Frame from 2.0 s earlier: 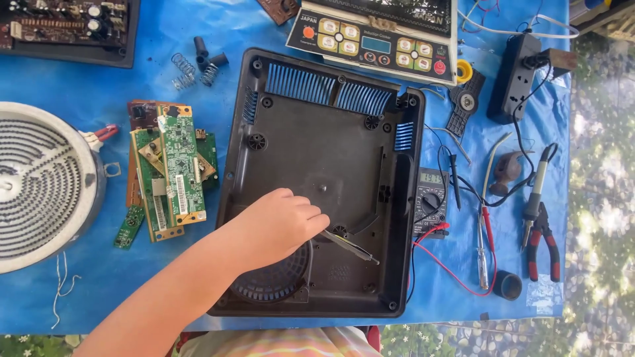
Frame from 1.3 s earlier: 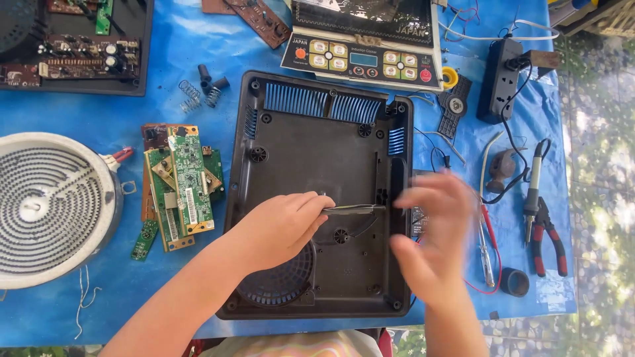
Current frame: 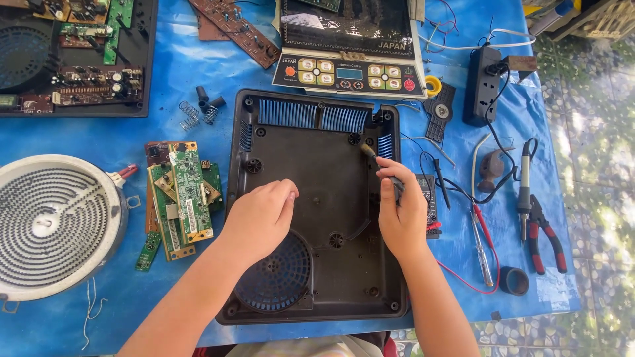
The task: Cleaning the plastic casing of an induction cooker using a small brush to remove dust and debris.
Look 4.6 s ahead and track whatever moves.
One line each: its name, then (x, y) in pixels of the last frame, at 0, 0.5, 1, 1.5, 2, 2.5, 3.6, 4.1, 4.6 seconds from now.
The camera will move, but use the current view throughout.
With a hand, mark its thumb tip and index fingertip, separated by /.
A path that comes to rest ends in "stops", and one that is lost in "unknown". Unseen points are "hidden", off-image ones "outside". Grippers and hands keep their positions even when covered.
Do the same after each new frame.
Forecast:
small paintbrush with dark handle: (383, 166) (392, 171) (398, 179) (394, 183) (394, 190) (401, 201) (400, 214) (386, 217) (405, 241)
left hand: (293, 197)/(297, 198) (296, 203)/(298, 201) (291, 205)/(296, 206) (295, 204)/(296, 205) (294, 205)/(296, 203) (294, 204)/(295, 203) (294, 203)/(296, 203) (293, 210)/(296, 205) (290, 212)/(295, 202)
right hand: (390, 178)/(383, 172) (396, 177)/(391, 168) (398, 185)/(395, 175) (401, 183)/(396, 172) (397, 186)/(393, 176) (416, 195)/(404, 189) (418, 195)/(406, 191) (390, 189)/(380, 192) (411, 239)/(406, 234)

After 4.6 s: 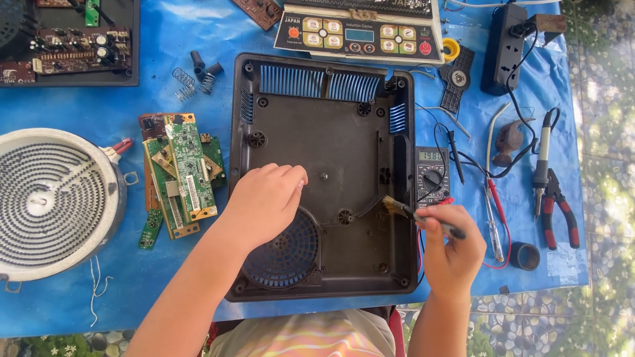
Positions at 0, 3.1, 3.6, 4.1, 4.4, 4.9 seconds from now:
small paintbrush with dark handle: (424, 218) (399, 258) (392, 257) (372, 245) (364, 259) (375, 258)
right hand: (431, 216)/(425, 211) (418, 259)/(405, 254) (410, 261)/(398, 255) (382, 265)/(372, 258) (379, 275)/(368, 268) (391, 280)/(378, 272)

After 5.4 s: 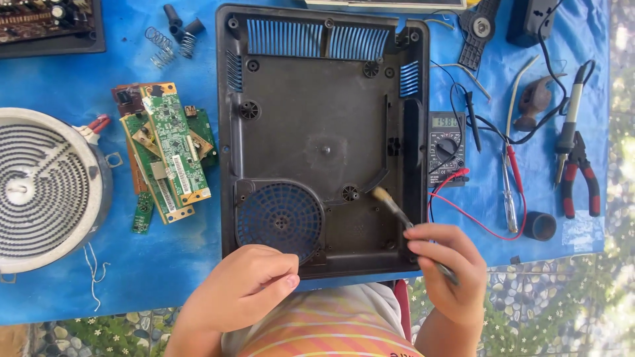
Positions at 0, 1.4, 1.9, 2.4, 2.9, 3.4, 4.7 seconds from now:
small paintbrush with dark handle: (414, 234) (440, 257) (401, 237) (382, 245) (410, 254) (390, 246) (414, 278)
right hand: (424, 254)/(413, 247) (452, 260)/(436, 246) (414, 260)/(399, 251) (403, 271)/(382, 264) (427, 271)/(408, 261) (393, 269)/(378, 261) (422, 292)/(406, 294)

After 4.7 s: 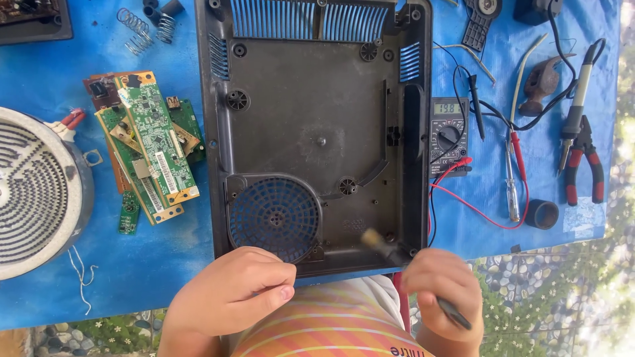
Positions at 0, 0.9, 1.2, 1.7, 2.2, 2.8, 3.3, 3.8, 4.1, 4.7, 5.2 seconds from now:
small paintbrush with dark handle: (415, 279) (410, 161) (412, 114) (334, 49) (242, 71) (245, 81) (243, 71) (247, 44) (265, 19) (267, 36) (305, 28)
left hand: (291, 287)/(264, 299) (295, 274)/(269, 288) (302, 267)/(277, 279) (303, 262)/(282, 277) (302, 257)/(289, 268) (302, 258)/(288, 270) (303, 258)/(289, 270) (304, 258)/(293, 269) (304, 257)/(291, 269) (304, 257)/(290, 269) (305, 257)/(295, 267)
right hand: (423, 296)/(406, 294) (403, 172)/(391, 174) (403, 100)/(401, 136) (318, 56)/(314, 59) (237, 60)/(225, 86) (249, 93)/(243, 104) (252, 88)/(233, 74) (254, 56)/(236, 41) (272, 31)/(257, 20) (271, 46)/(258, 39) (303, 16)/(302, 33)

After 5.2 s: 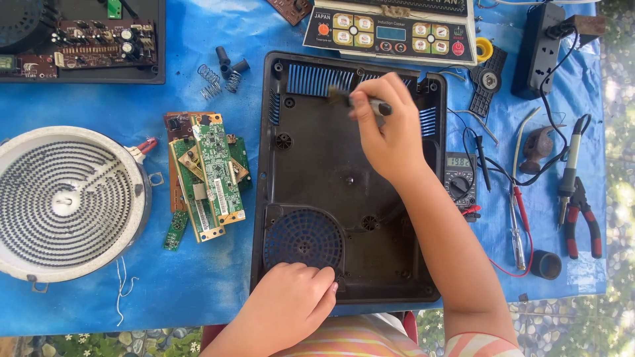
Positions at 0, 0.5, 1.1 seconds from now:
small paintbrush with dark handle: (359, 101) (324, 98) (338, 111)
right hand: (359, 93)/(356, 104) (332, 126)/(312, 122) (335, 122)/(325, 111)

